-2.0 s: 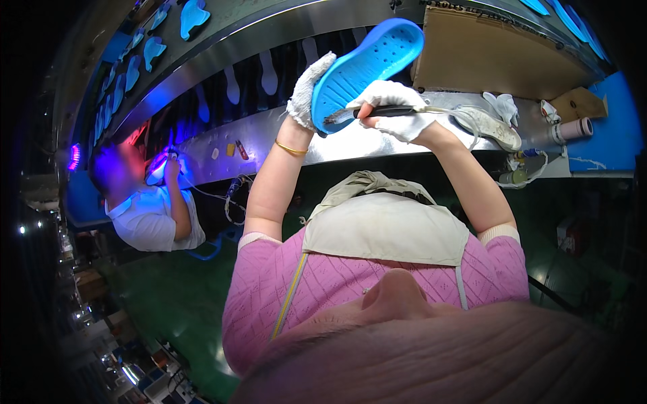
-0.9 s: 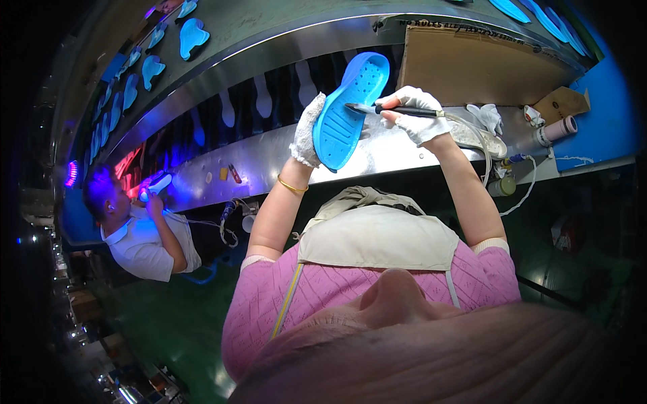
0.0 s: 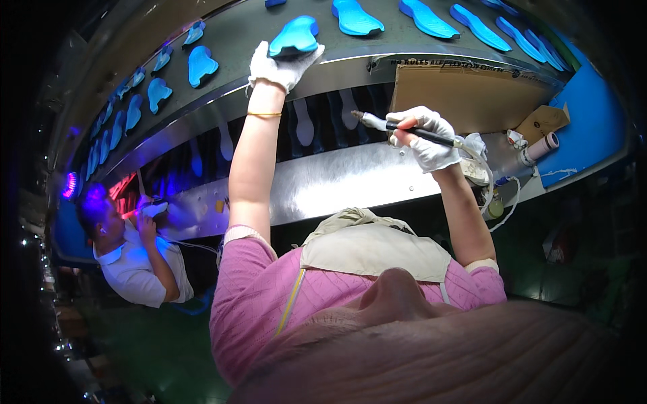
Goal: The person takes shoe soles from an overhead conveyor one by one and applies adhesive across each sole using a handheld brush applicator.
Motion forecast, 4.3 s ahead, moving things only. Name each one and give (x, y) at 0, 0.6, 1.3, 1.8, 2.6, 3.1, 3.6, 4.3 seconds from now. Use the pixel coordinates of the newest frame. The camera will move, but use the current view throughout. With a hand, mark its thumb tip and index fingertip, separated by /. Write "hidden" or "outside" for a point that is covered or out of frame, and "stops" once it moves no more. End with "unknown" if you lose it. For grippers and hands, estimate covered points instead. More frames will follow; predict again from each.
black-handled glue brush: (406, 129) (400, 149) (389, 149) (372, 135) (377, 187) (373, 187) (375, 173) (368, 187)
blue shoe sole: (295, 37) (317, 33) (317, 33) (317, 33) hidden hidden hidden hidden
blue shoe sole: (201, 65) (208, 60) (299, 194) (352, 178) (339, 187) (326, 152) (299, 138) (344, 149)
left hand: (272, 41)/(304, 35) (212, 81)/(204, 76) (244, 126)/(275, 138) (304, 148)/(338, 135) (294, 164)/(339, 155) (289, 156)/(349, 142) (261, 161)/(325, 118) (340, 126)/(347, 135)
right hand: (402, 134)/(405, 130) (386, 153)/(388, 145) (379, 149)/(384, 144) (358, 140)/(364, 131) (363, 193)/(365, 188) (358, 192)/(362, 185) (372, 174)/(373, 169) (362, 196)/(360, 192)

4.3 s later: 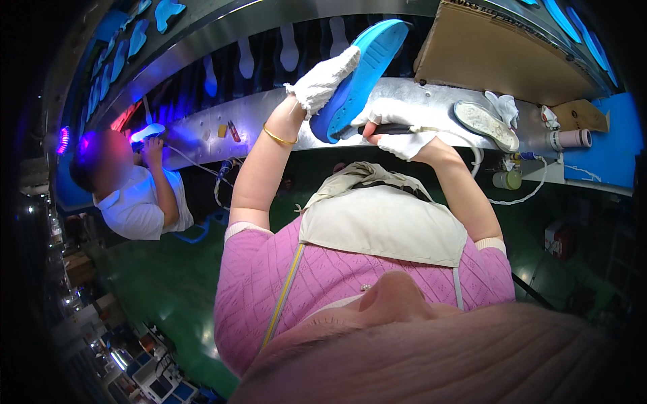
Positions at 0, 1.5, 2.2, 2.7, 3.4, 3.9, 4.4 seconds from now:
black-handled glue brush: (382, 129) (400, 116) (397, 121) (410, 108) (397, 112) (391, 122) (386, 138)
blue shoe sole: (359, 81) (365, 107) (347, 88) (362, 71) (338, 53) (347, 54) (375, 64)
left hand: (357, 54)/(365, 65) (333, 78)/(371, 76) (302, 62)/(351, 56) (310, 72)/(372, 62) (291, 66)/(351, 43) (297, 50)/(359, 43) (326, 42)/(371, 56)
right hand: (374, 139)/(372, 134) (382, 113)/(389, 100) (383, 126)/(384, 118) (398, 111)/(400, 106) (387, 107)/(389, 103) (378, 129)/(383, 118) (376, 157)/(376, 148)

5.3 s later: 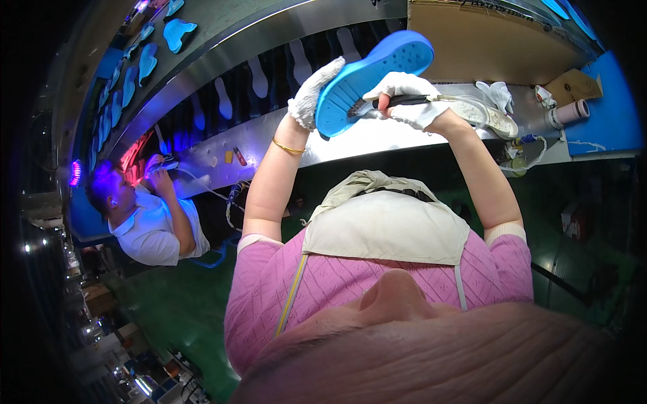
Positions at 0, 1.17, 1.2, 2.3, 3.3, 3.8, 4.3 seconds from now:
black-handled glue brush: (392, 101) (371, 116) (369, 118) (400, 112) (352, 14) (402, 49) (405, 81)
blue shoe sole: (370, 79) (356, 76) (353, 77) (338, 84) (336, 82) outside outside
blue shoe sole: (178, 33) (178, 33) (178, 33) (178, 33) (178, 33) (178, 33) (189, 19)
left hand: (333, 59)/(358, 73) (317, 83)/(357, 75) (318, 83)/(359, 76) (305, 87)/(337, 81) (302, 76)/(350, 69) outside (209, 30)/(200, 28)
right hand: (388, 119)/(387, 114) (357, 117)/(357, 111) (356, 121)/(356, 114) (394, 111)/(389, 105) (361, 7)/(354, 6) (407, 49)/(412, 44) (392, 82)/(398, 74)

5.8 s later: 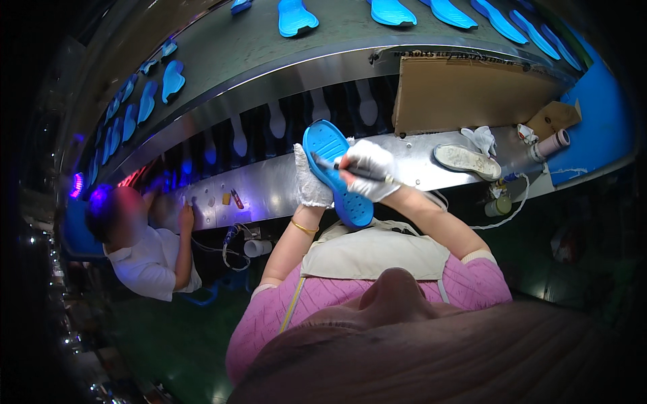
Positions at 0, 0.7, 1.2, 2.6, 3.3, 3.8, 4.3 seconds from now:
black-handled glue brush: (354, 170) (372, 186) (369, 167) (363, 161) (382, 147) (382, 150) (371, 182)
blue shoe sole: (338, 174) (338, 168) (294, 142) (326, 147) (324, 164) (352, 166) (334, 153)
left hand: (291, 146)/(331, 137) (305, 162)/(345, 155) (259, 155)/(316, 114) (324, 118)/(336, 124) (308, 150)/(331, 144) (321, 151)/(353, 145) (306, 139)/(342, 126)
right hand: (347, 171)/(348, 166) (365, 191)/(368, 186) (355, 173)/(358, 169) (359, 170)/(357, 167) (372, 151)/(378, 143) (368, 156)/(371, 148) (357, 183)/(360, 175)

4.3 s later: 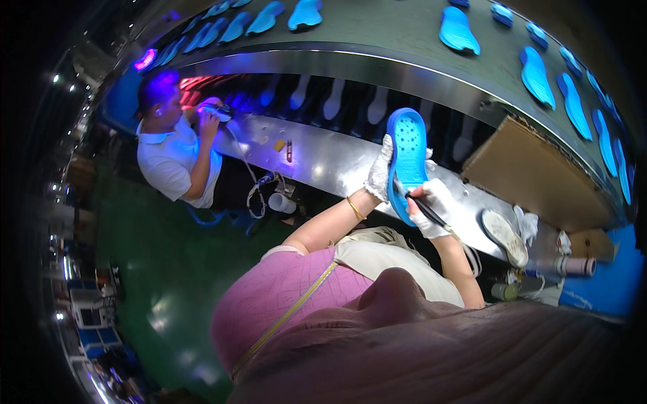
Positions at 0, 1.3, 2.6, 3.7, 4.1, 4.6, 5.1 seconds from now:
black-handled glue brush: (423, 207) (432, 187) (424, 179) (445, 190) (411, 230) (411, 242) (424, 233)
blue shoe sole: (407, 164) (396, 124) (424, 125) (409, 193) (393, 197) stops
left hand: (386, 136)/(423, 143) (359, 125)/(411, 122) (397, 105)/(428, 123) (394, 173)/(418, 186) (376, 178)/(397, 185) (363, 184)/(393, 191) (366, 185)/(393, 191)
right hand: (411, 200)/(417, 195) (424, 183)/(423, 183) (415, 183)/(416, 177) (438, 186)/(442, 184) (401, 231)/(404, 227) (400, 248)/(403, 242) (420, 232)/(418, 234)

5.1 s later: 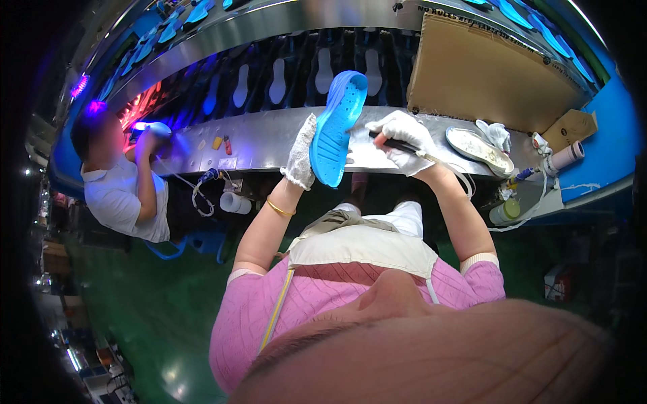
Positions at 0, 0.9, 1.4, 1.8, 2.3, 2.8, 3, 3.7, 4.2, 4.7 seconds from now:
black-handled glue brush: (390, 141) (420, 125) (402, 127) (394, 135) (363, 128) (344, 135) (341, 160) (366, 163) (354, 148) (350, 153)
blue shoe sole: hidden hidden outside (287, 146) (328, 165) (325, 159) (322, 161) (327, 147) (295, 111) (308, 105)
left hand: (307, 119)/(341, 121) outside outside (255, 69)/(264, 92) (283, 131)/(333, 124) (284, 133)/(318, 126) (283, 133)/(315, 129) (302, 135)/(338, 138) (259, 121)/(314, 92) (270, 116)/(322, 95)
right hand: (386, 145)/(384, 143) (410, 131)/(417, 124) (393, 130)/(398, 124) (384, 139)/(391, 132) (349, 131)/(355, 124) (330, 140)/(334, 129) (327, 162)/(327, 153) (351, 167)/(353, 165) (345, 149)/(345, 148) (343, 164)/(345, 157)

